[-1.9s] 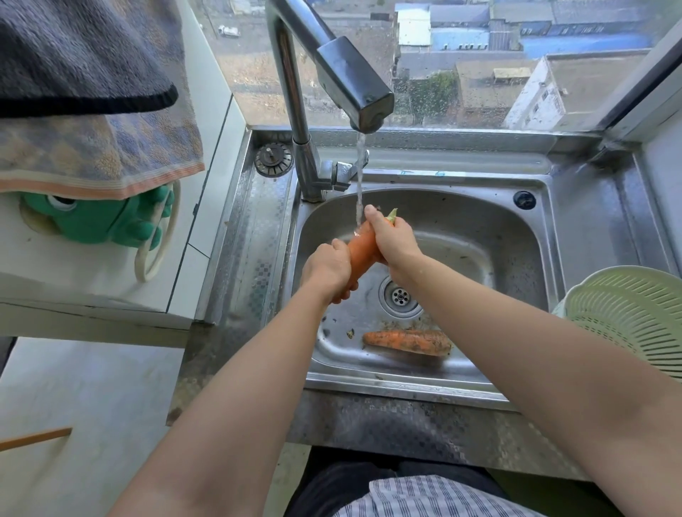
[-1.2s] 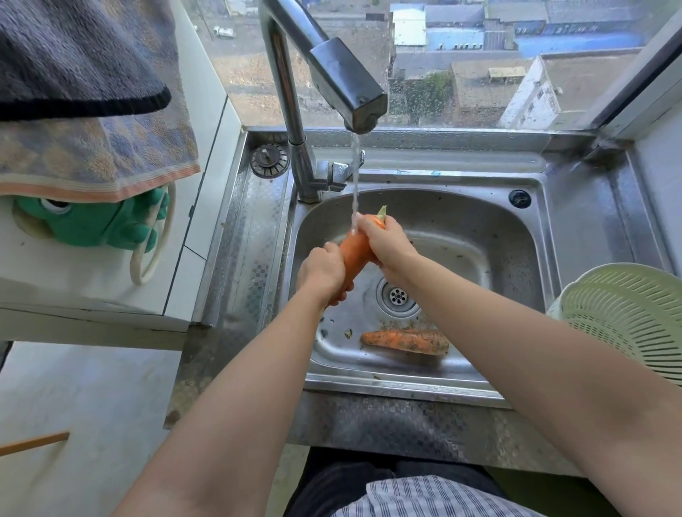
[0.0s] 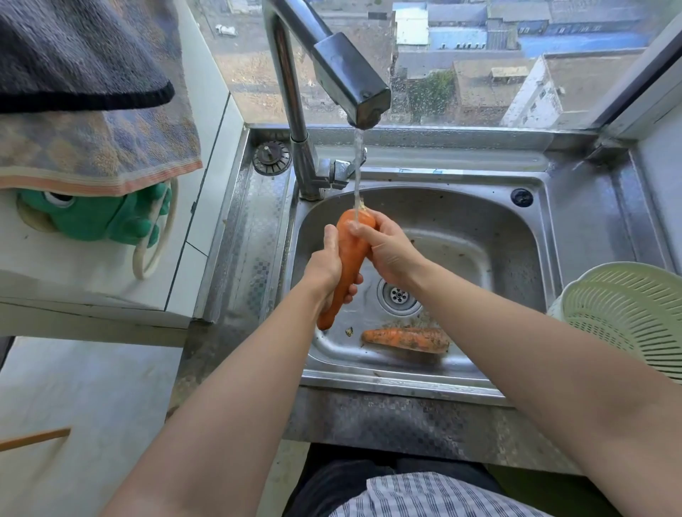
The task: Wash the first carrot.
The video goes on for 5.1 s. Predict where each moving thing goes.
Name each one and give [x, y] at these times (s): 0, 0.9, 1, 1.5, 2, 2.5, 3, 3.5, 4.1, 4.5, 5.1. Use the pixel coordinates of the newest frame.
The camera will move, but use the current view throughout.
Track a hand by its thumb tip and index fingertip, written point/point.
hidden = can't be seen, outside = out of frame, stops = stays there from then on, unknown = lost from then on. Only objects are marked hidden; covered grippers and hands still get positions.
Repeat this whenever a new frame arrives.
thick orange carrot: [346, 263] [349, 264] [350, 264] [349, 263] [355, 263] [345, 266] [346, 259] [358, 256] [362, 246] [391, 242] [387, 257]
left hand: [330, 223]/[365, 265] [334, 225]/[368, 270] [333, 225]/[368, 270] [334, 224]/[368, 269] [336, 227]/[370, 271] [327, 233]/[359, 274] [333, 227]/[352, 262] [351, 219]/[364, 257] [342, 229]/[360, 262] [357, 231]/[368, 235] [337, 225]/[341, 225]
right hand: [348, 229]/[353, 216] [353, 236]/[351, 219] [353, 235]/[350, 220] [349, 232]/[352, 218] [346, 222]/[356, 220] [346, 244]/[347, 227] [361, 217]/[360, 220] [358, 207]/[369, 213] [367, 208]/[381, 216] [418, 214]/[427, 240] [386, 235]/[411, 263]

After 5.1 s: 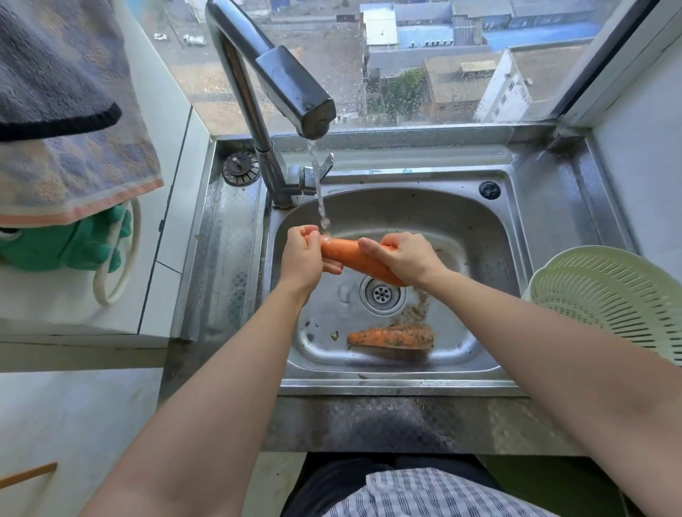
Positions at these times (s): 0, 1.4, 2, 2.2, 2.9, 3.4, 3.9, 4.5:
thick orange carrot: [362, 259] [305, 229] [344, 254] [331, 263] [317, 266] [318, 261] [302, 269] [309, 273]
left hand: [310, 231]/[314, 231] [301, 209]/[318, 222] [351, 271]/[334, 247] [350, 265]/[329, 245] [344, 282]/[324, 259] [330, 281]/[312, 256] [319, 285]/[303, 255] [329, 276]/[298, 261]
right hand: [359, 238]/[386, 264] [337, 235]/[343, 218] [343, 204]/[344, 221] [332, 213]/[328, 224] [336, 234]/[318, 225] [330, 221]/[318, 236] [332, 234]/[315, 234] [325, 235]/[334, 237]

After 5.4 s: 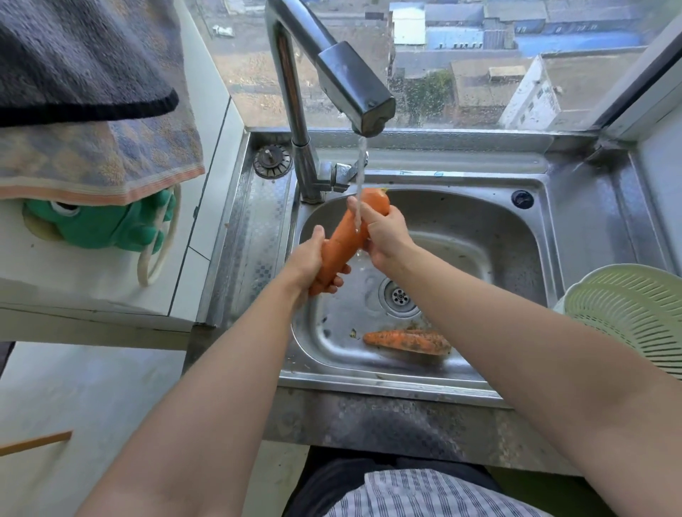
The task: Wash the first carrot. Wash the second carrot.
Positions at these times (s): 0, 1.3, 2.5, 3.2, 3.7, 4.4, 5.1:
thick orange carrot: [346, 239] [345, 269] [376, 239] [332, 249] [360, 271] [236, 313] [235, 322]
left hand: [321, 227]/[346, 253] [317, 240]/[339, 259] [361, 200]/[353, 216] [297, 220]/[303, 230] [360, 237]/[332, 263] [256, 317]/[221, 306] [357, 299]/[359, 307]
right hand: [347, 201]/[367, 207] [333, 208]/[348, 214] [387, 215]/[384, 255] [349, 225]/[353, 253] [370, 283]/[373, 291] [331, 272]/[321, 277] [396, 328]/[398, 323]

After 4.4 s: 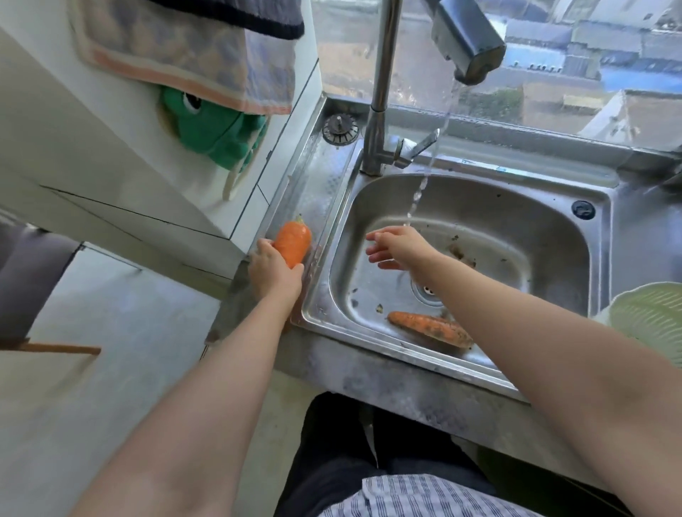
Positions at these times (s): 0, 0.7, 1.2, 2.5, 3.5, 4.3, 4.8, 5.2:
orange carrot with dirt marks: [432, 327] [432, 327] [424, 289] [431, 210] [440, 209] [457, 215] stops
left hand: [301, 263]/[272, 246] [393, 274]/[394, 281] [391, 254]/[393, 262] [416, 195]/[409, 220] [400, 196]/[409, 225] [423, 201]/[427, 205] [411, 198]/[425, 210] [411, 200]/[422, 205]
right hand: [378, 237]/[367, 241] [424, 311]/[427, 308] [411, 282]/[418, 282] [434, 190]/[442, 192] [433, 185]/[438, 194] [453, 192]/[454, 207] [455, 193]/[450, 210] [462, 189]/[455, 214]

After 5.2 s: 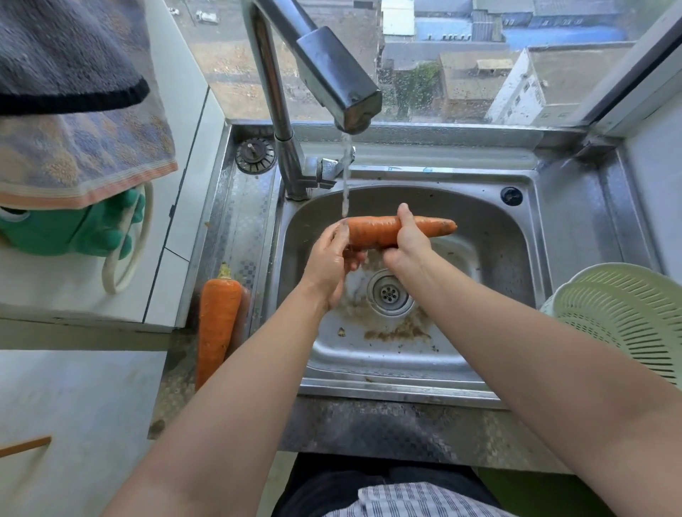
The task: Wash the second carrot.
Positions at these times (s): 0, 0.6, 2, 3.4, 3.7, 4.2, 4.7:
orange carrot with dirt marks: [395, 229] [394, 231] [357, 240] [350, 250] [344, 249] [342, 244] [354, 242]
left hand: [342, 227]/[356, 228] [341, 231]/[353, 229] [332, 237]/[334, 256] [328, 238]/[337, 262] [320, 240]/[332, 262] [316, 236]/[328, 251] [340, 233]/[346, 256]
right hand: [393, 202]/[393, 225] [386, 207]/[389, 231] [347, 213]/[350, 229] [351, 219]/[356, 225] [337, 223]/[347, 219] [335, 219]/[344, 220] [360, 212]/[353, 221]

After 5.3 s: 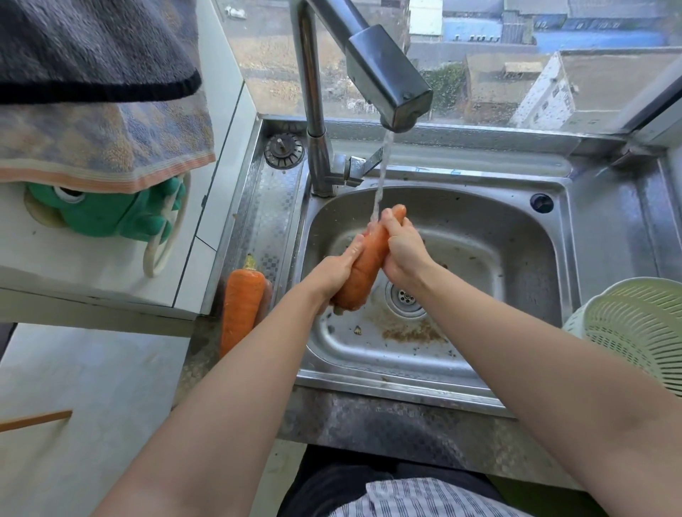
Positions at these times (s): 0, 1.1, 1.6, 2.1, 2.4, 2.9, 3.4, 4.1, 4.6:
orange carrot with dirt marks: [369, 259] [367, 257] [391, 274] [398, 271] [397, 270] [395, 278] [388, 267] [393, 266] [400, 262]
left hand: [365, 234]/[371, 276] [347, 236]/[349, 263] [362, 216]/[363, 231] [367, 215]/[372, 222] [363, 217]/[374, 226] [331, 210]/[355, 224] [331, 212]/[349, 216] [347, 201]/[367, 216] [362, 205]/[373, 210]
right hand: [383, 213]/[376, 215] [362, 238]/[356, 238] [370, 263]/[367, 244] [379, 250]/[379, 271] [381, 249]/[377, 269] [379, 239]/[371, 281] [372, 251]/[372, 264] [384, 235]/[370, 272] [400, 240]/[382, 269]

